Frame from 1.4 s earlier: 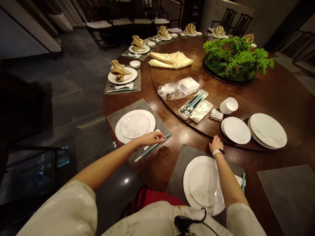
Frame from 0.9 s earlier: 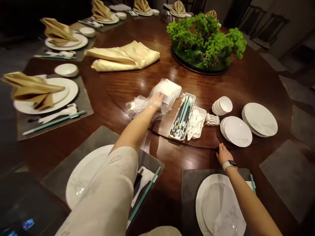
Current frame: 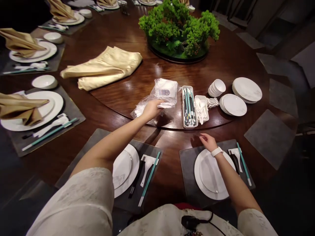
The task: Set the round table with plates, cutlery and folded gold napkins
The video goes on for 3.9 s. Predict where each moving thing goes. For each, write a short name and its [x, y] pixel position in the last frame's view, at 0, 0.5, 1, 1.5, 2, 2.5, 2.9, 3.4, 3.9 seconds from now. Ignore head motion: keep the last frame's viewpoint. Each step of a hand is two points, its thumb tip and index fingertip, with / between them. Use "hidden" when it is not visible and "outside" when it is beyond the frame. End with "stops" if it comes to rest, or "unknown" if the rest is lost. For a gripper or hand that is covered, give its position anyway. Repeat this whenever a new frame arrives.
white wet-wipe packet with purple print: [166, 104] [187, 175] [191, 192] [193, 191] [194, 193] stops
white wet-wipe packet with purple print: hidden [201, 166] [232, 198] [220, 195] [175, 183] [67, 169] [80, 168] [72, 172] [72, 172]
left hand: [163, 108]/[165, 105] [191, 170]/[191, 158] [193, 184]/[187, 179] [192, 184]/[187, 189] [169, 200]/[169, 184] [57, 168]/[54, 164] [74, 164]/[72, 161] [63, 177]/[60, 173] unknown
right hand: [199, 137]/[199, 135] [199, 167]/[196, 161] [242, 198]/[236, 194] [229, 194]/[224, 190] [175, 196]/[177, 189] [137, 188]/[142, 185] [177, 141]/[177, 140] [182, 124]/[181, 122] [178, 127]/[177, 126]

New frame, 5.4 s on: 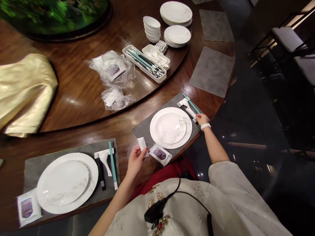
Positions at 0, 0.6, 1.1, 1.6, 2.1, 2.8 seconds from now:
small white toothpick sachet: [193, 115] hidden hidden hidden [179, 118] [169, 127]
small white toothpick sachet: [142, 146] [142, 146] [137, 148] [132, 152] [116, 159] [104, 171]
left hand: [147, 147]/[144, 148] [146, 148]/[143, 148] [141, 151]/[139, 151] [135, 154]/[134, 154] [116, 168]/[116, 160] [104, 177]/[104, 177]
right hand: [196, 117]/[195, 116] [191, 110]/[191, 108] [190, 109]/[190, 109] [191, 108]/[191, 107] [185, 109]/[185, 110] [133, 147]/[141, 143]

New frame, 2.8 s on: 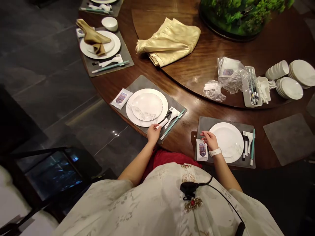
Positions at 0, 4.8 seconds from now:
gold satin napkin: [168, 41] [204, 45]
left hand: [161, 126]/[159, 126] outside

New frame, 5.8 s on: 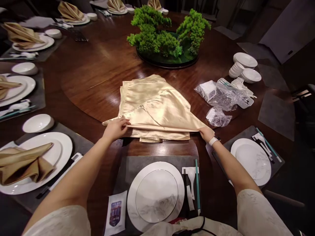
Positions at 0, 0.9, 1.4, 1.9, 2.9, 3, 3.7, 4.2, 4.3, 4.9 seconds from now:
gold satin napkin: [160, 117] [166, 116] [144, 98] [181, 116] [182, 112] [182, 112] [181, 111] stops
left hand: [128, 127]/[130, 125] [136, 122]/[138, 119] unknown
right hand: [200, 131]/[198, 131] [200, 128]/[196, 124] [173, 133]/[171, 126] [185, 139]/[180, 136] [196, 136]/[196, 135] [195, 137]/[194, 134] [192, 138]/[191, 137] [193, 131]/[193, 132] stops

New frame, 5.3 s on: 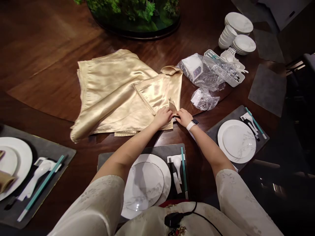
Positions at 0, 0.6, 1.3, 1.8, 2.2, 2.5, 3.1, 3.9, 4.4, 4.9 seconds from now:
gold satin napkin: [161, 92] [162, 95] [162, 96] [162, 94] [163, 92] [164, 92] [162, 105] [162, 100] [161, 107] [158, 106]
left hand: [173, 115]/[171, 115] [174, 118]/[172, 117] [173, 115]/[171, 114] [174, 110]/[172, 110] [173, 109]/[171, 108] [174, 109]/[171, 107] [172, 121]/[171, 117] [173, 109]/[172, 108] [173, 117]/[171, 115] [171, 113]/[170, 111]
right hand: [176, 117]/[176, 116] [175, 117]/[175, 116] [176, 117]/[176, 116] [175, 113]/[175, 111] [175, 110]/[175, 108] [175, 109]/[175, 109] [174, 118]/[174, 117] [176, 112]/[176, 110] [174, 119]/[175, 116] [174, 113]/[174, 112]

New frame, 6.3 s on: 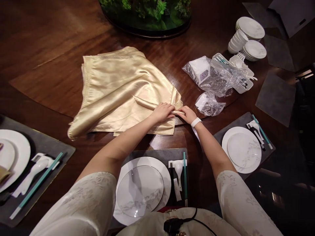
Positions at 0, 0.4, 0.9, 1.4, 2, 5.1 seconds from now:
gold satin napkin: [159, 106] [157, 107] [156, 106] [151, 103] [152, 97] hidden
left hand: [175, 114]/[174, 110] [174, 111]/[171, 109] [173, 111]/[171, 107] [172, 106]/[170, 103] [148, 114]/[143, 105] unknown
right hand: [177, 114]/[177, 112] [176, 112]/[177, 110] [176, 106]/[176, 106] [171, 106]/[172, 103] [167, 117]/[169, 114] unknown

